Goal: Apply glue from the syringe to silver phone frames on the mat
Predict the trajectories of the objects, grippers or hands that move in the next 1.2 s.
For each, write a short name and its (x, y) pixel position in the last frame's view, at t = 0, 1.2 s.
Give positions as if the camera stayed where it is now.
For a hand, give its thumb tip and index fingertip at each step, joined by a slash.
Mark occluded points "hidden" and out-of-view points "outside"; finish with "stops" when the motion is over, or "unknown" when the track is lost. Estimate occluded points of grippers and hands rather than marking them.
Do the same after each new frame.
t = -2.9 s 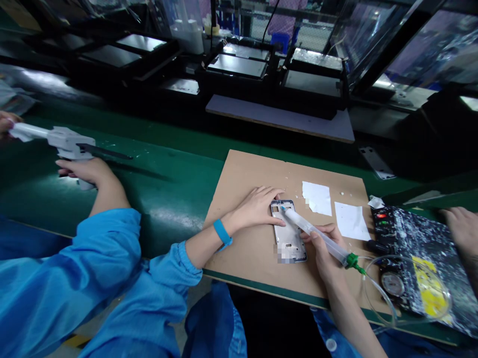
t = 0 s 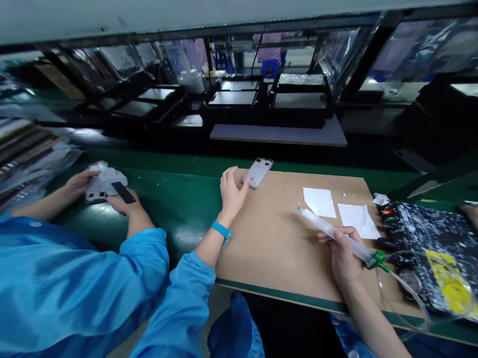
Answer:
glue syringe with green cap: (338, 237) (361, 241)
left hand: (248, 182)/(241, 170) (255, 189)/(254, 187)
right hand: (334, 230)/(336, 235) (344, 226)/(351, 234)

